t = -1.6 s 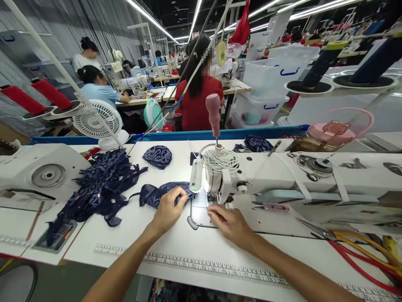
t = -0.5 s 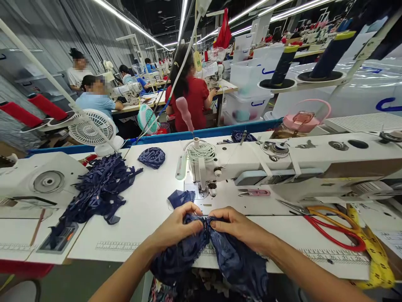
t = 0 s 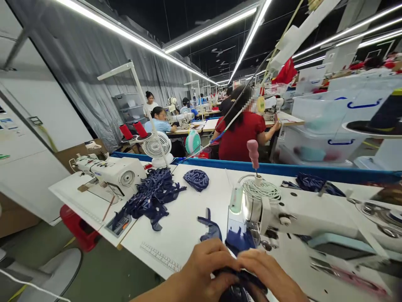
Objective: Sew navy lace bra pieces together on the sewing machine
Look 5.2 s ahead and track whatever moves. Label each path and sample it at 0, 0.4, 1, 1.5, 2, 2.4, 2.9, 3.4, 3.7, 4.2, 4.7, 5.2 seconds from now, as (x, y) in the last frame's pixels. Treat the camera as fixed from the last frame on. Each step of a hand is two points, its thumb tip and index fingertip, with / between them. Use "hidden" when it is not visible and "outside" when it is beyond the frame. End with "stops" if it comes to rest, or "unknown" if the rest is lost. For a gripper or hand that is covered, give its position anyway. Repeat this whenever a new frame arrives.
navy lace bra: (229, 256) (224, 262) (227, 270) (225, 271) (228, 273) (200, 273) (213, 270) (230, 266) (237, 262) (244, 261) (246, 255) (250, 256)
left hand: (237, 272)/(241, 273) (220, 254)/(223, 257) (230, 249)/(229, 259) (225, 245)/(226, 249) (218, 245)/(219, 251) (185, 247)/(184, 251) (233, 233)/(236, 240) (243, 250)/(248, 248) (243, 244)/(248, 243) (242, 242)/(247, 239) (233, 246)/(242, 251) (241, 246)/(251, 250)

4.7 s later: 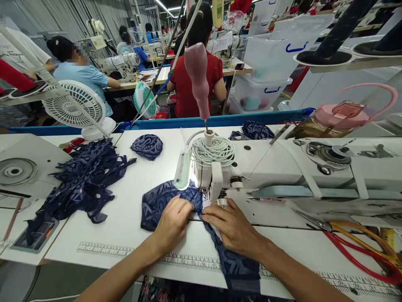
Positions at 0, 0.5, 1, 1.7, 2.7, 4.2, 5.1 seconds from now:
navy lace bra: (198, 214) (202, 213) (200, 209) (200, 207) (196, 202) (189, 194) (183, 189)
left hand: (186, 211)/(195, 211) (193, 208)/(202, 208) (192, 203)/(203, 201) (195, 202)/(202, 200) (194, 210)/(204, 206) (198, 201)/(203, 201) (197, 210)/(204, 207)
right hand: (220, 219)/(204, 220) (224, 224)/(209, 227) (223, 222)/(202, 214) (222, 222)/(203, 215) (221, 227)/(202, 220) (222, 220)/(202, 213) (223, 223)/(204, 219)

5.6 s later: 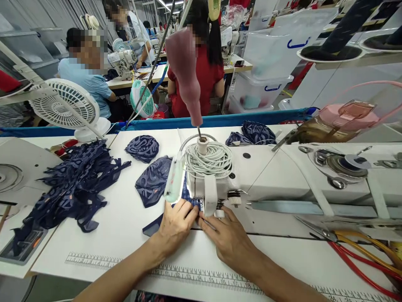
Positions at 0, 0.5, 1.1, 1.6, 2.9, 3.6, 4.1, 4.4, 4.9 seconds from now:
navy lace bra: (166, 189) (160, 186) (157, 185) (154, 182) (146, 262) (166, 232) (168, 227) stops
left hand: (191, 209)/(198, 206) (190, 209)/(198, 207) (187, 215)/(202, 208) (180, 205)/(193, 202) (144, 206)/(156, 200) (195, 211)/(195, 201) (195, 206)/(192, 195) (196, 203)/(193, 192) (198, 207)/(196, 194)
right hand: (220, 229)/(198, 218) (218, 229)/(197, 215) (220, 217)/(201, 214) (219, 216)/(202, 209) (166, 266)/(169, 258) (203, 230)/(196, 221) (203, 228)/(195, 219) (203, 229)/(195, 219) (202, 234)/(194, 223)

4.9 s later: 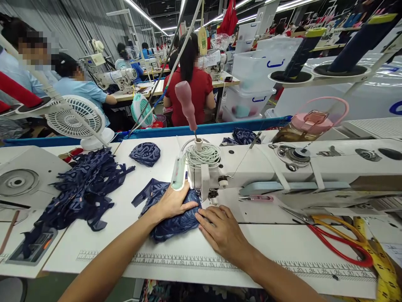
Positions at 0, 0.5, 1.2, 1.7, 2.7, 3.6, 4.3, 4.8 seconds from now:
navy lace bra: (171, 218) (172, 214) (157, 273) (155, 241) (177, 192) (173, 190) (169, 189) (171, 198)
left hand: (198, 202)/(196, 191) (197, 199)/(195, 187) (161, 243)/(153, 213) (160, 226)/(165, 220) (199, 207)/(198, 194) (185, 206)/(193, 199) (175, 212)/(186, 201) (161, 196)/(157, 203)
right hand: (202, 224)/(195, 215) (202, 223)/(196, 214) (180, 230)/(174, 233) (150, 226)/(135, 218) (198, 250)/(189, 232) (202, 220)/(196, 211) (201, 226)/(192, 223) (200, 228)/(191, 228)

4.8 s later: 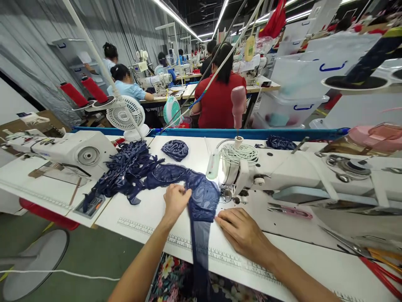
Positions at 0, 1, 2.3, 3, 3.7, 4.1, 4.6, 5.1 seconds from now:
navy lace bra: (198, 191) (246, 251) (220, 234) (237, 244) (237, 241) (239, 243) (240, 250) (240, 255)
left hand: (188, 188)/(184, 193) (212, 225)/(210, 219) (190, 200)/(189, 206) (209, 209)/(211, 212) (213, 216)/(218, 216) (213, 216)/(216, 217) (212, 225)/(214, 223) (217, 221)/(218, 224)
right hand: (225, 224)/(216, 221) (248, 232)/(256, 243) (263, 234)/(268, 241) (230, 223)/(223, 209) (225, 218)/(219, 216) (231, 211)/(230, 210) (237, 228)/(237, 232) (233, 234)/(233, 228)

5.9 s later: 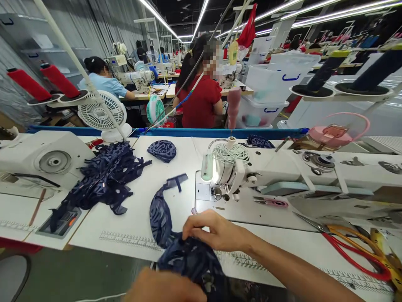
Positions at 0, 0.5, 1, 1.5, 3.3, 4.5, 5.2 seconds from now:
navy lace bra: (179, 247) (205, 235) (213, 233) (203, 224) (193, 205) (200, 209) (202, 210)
right hand: (189, 231)/(182, 241) (218, 218)/(213, 213) (222, 227)/(224, 229) (224, 219)/(225, 224) unknown

